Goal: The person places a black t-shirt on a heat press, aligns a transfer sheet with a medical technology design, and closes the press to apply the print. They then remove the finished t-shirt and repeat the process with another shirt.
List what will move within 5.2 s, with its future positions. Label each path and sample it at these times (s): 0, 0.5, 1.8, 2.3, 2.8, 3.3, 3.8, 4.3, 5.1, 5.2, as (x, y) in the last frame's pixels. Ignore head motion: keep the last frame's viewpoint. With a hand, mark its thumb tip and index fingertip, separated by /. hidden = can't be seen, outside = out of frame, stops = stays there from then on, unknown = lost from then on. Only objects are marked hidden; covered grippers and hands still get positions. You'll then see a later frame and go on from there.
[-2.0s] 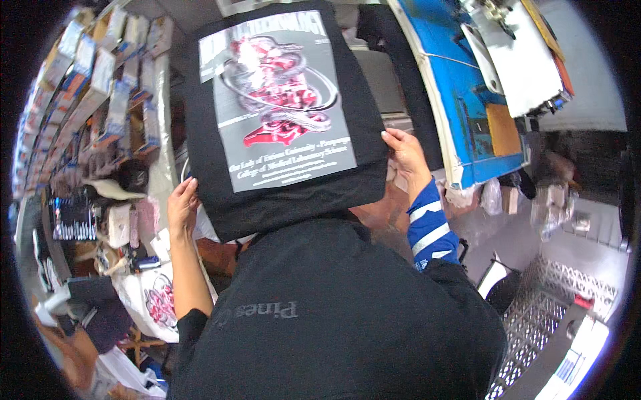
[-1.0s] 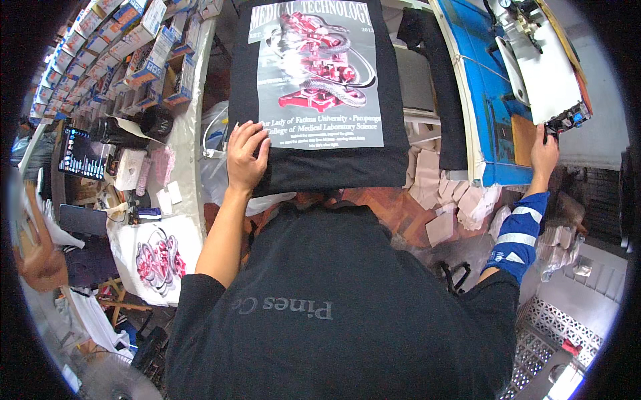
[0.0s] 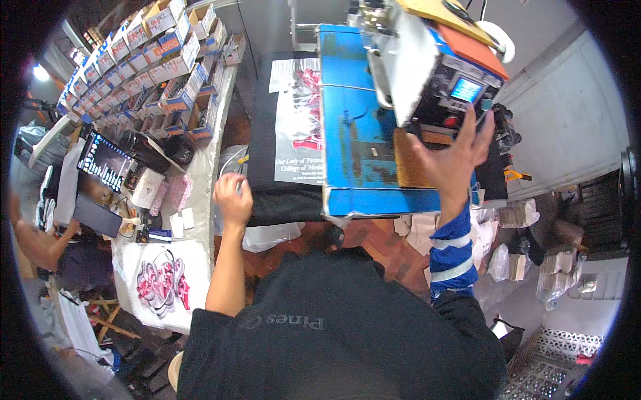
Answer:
blue heat press head with control box: (391, 115) (318, 115) (332, 104) stops
black printed Medical Technology t-shirt: (491, 170) (491, 170) (549, 200) (421, 287) (433, 279) (466, 253) (513, 175) (450, 134) (446, 138) (446, 138)
left hand: (244, 182)/(242, 179) (223, 255)/(221, 253) (476, 120)/(476, 119) (457, 335)/(452, 325) (411, 286)/(404, 279) (417, 264)/(421, 256) (468, 117)/(459, 116) (390, 58)/(383, 57) (421, 85)/(417, 73) (413, 89)/(409, 74)
right hand: (414, 138)/(471, 104) (304, 132)/(347, 75) (577, 265)/(583, 245) (443, 279)/(428, 275) (468, 266)/(471, 248) (514, 221)/(512, 217) (551, 154)/(550, 152) (481, 86)/(479, 89) (447, 90)/(447, 82) (461, 96)/(464, 87)

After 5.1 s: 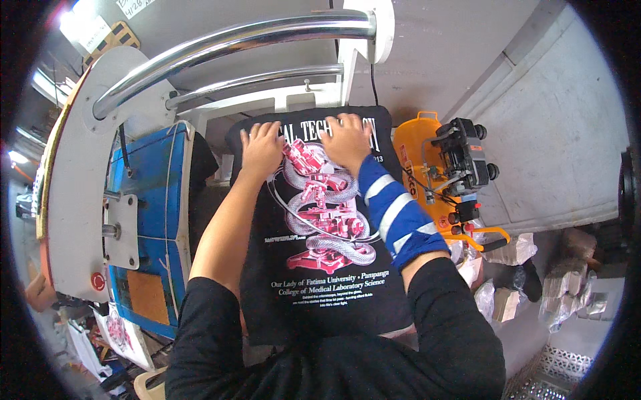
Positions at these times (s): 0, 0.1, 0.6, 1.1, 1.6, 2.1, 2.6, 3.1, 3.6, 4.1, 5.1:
blue heat press head with control box: (135, 230) (135, 230) (135, 230) (135, 230) (135, 230) (135, 230) (135, 230) (135, 230) (135, 230) (127, 246) (245, 231)
black printed Medical Technology t-shirt: (322, 215) (322, 215) (329, 214) (332, 212) (322, 214) (322, 214) (326, 225) (320, 245) (324, 260) stops
left hand: (281, 140)/(276, 122) (258, 156)/(248, 136) (251, 298)/(254, 297) (244, 290)/(240, 285) (300, 144)/(298, 125) (260, 141)/(254, 125) (246, 277)/(248, 275) (250, 272)/(254, 273) (192, 331)/(185, 329) (112, 263)/(101, 257) (143, 338)/(134, 330)
right hand: (327, 135)/(332, 118) (357, 136)/(366, 118) (418, 276)/(412, 279) (423, 274)/(427, 274) (313, 137)/(317, 120) (358, 130)/(367, 113) (415, 274)/(416, 276) (404, 285)/(415, 277) (333, 318)/(348, 293) (334, 330)/(329, 318) (255, 295)/(338, 299)

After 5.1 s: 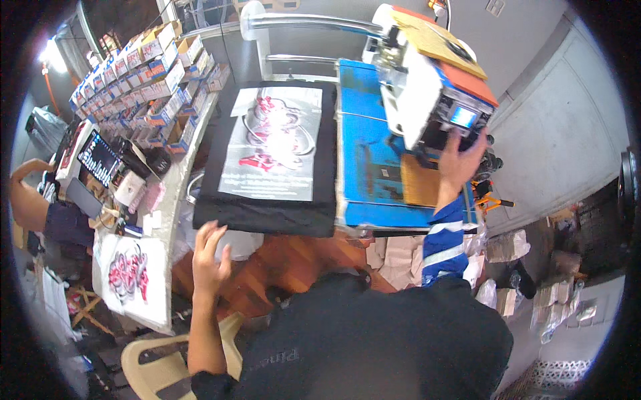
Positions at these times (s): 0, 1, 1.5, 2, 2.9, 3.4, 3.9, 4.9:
black t-shirt with transfer sheet: (272, 150) (273, 156) (257, 132) hidden outside stops
blue heat press head with control box: (401, 135) (421, 137) stops
plain black t-shirt: hidden hidden hidden hidden (197, 364) (197, 364) (196, 358) (249, 381)
clear plastic shirt wrapper with blue label: hidden hidden hidden (204, 373) (204, 373) (204, 373) (199, 369) (259, 371)
left hand: (226, 246)/(223, 229) (195, 223)/(195, 227) (180, 194)/(188, 190) unknown
right hand: (455, 129)/(484, 128) (379, 180)/(390, 175) (394, 74)/(381, 66) unknown

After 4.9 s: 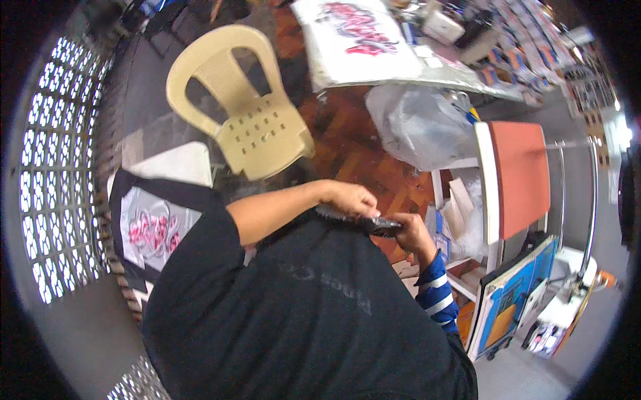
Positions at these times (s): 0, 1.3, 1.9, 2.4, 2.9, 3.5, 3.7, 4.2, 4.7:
plain black t-shirt: (366, 222) (463, 141) (453, 139) (351, 47) (386, 100) (389, 103) (418, 103) (479, 185) (452, 284)
clear plastic shirt wrapper with blue label: (366, 224) (454, 139) (444, 143) (422, 181) (421, 125) (417, 118) (423, 117) stops
left hand: (377, 217)/(365, 220) (433, 126)/(427, 127) (405, 128)/(416, 136) (315, 33)/(322, 16) (337, 77)/(346, 74) (353, 99)/(347, 100) (383, 101)/(377, 103) (442, 163)/(448, 158) (450, 241)/(451, 246)
right hand: (387, 231)/(383, 221) (439, 178)/(444, 184) (426, 169)/(436, 171) (421, 180)/(413, 184) (414, 141)/(424, 142) (411, 119)/(414, 119) (412, 121)/(404, 120) (456, 225)/(458, 223) (423, 280)/(423, 281)

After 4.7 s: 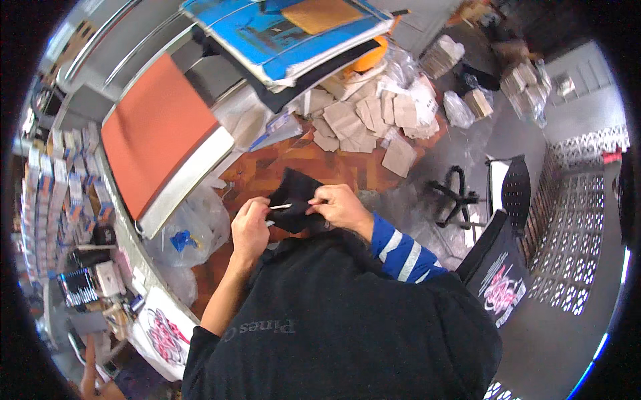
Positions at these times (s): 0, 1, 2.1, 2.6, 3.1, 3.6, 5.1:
plain black t-shirt: (297, 203) (344, 221) (292, 185) (402, 194) (412, 180) (420, 151) (196, 207)
left hand: (259, 209)/(263, 204) (337, 225)/(337, 213) (258, 217)/(253, 190) (339, 150)/(349, 144) (349, 104)/(350, 101) (397, 59)/(406, 61) (120, 259)/(120, 257)
right hand: (316, 205)/(318, 201) (370, 222)/(379, 216) (321, 201)/(318, 191) (486, 222)/(494, 222) (496, 227)/(502, 224) (514, 187)/(514, 184) (259, 112)/(261, 113)

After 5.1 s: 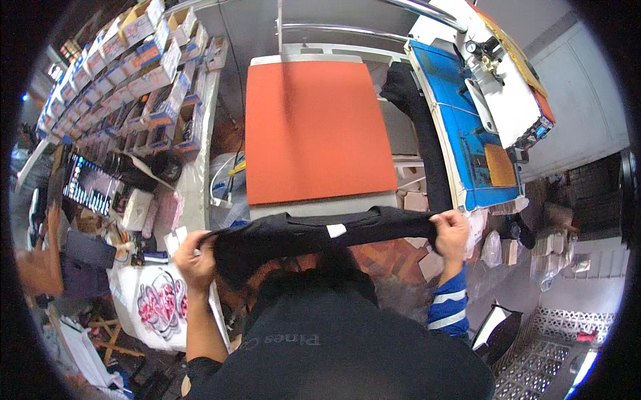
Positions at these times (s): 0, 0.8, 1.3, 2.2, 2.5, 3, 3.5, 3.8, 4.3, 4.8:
plain black t-shirt: (320, 238) (316, 144) (310, 136) (316, 146) (316, 146) (314, 145) (314, 144) (319, 25) outside (311, 94)
left hand: (207, 237)/(207, 235) (240, 66)/(241, 68) (297, 76)/(295, 63) (237, 191)/(241, 190) (232, 193)/(234, 195) (233, 195)/(232, 190) (230, 192)/(229, 195) (169, 2)/(182, 5) unknown
right hand: (436, 215)/(436, 216) (383, 77)/(384, 79) (308, 76)/(313, 63) (392, 175)/(389, 178) (394, 178)/(394, 181) (396, 179)/(400, 173) (397, 176)/(398, 163) (454, 12)/(445, 6) unknown

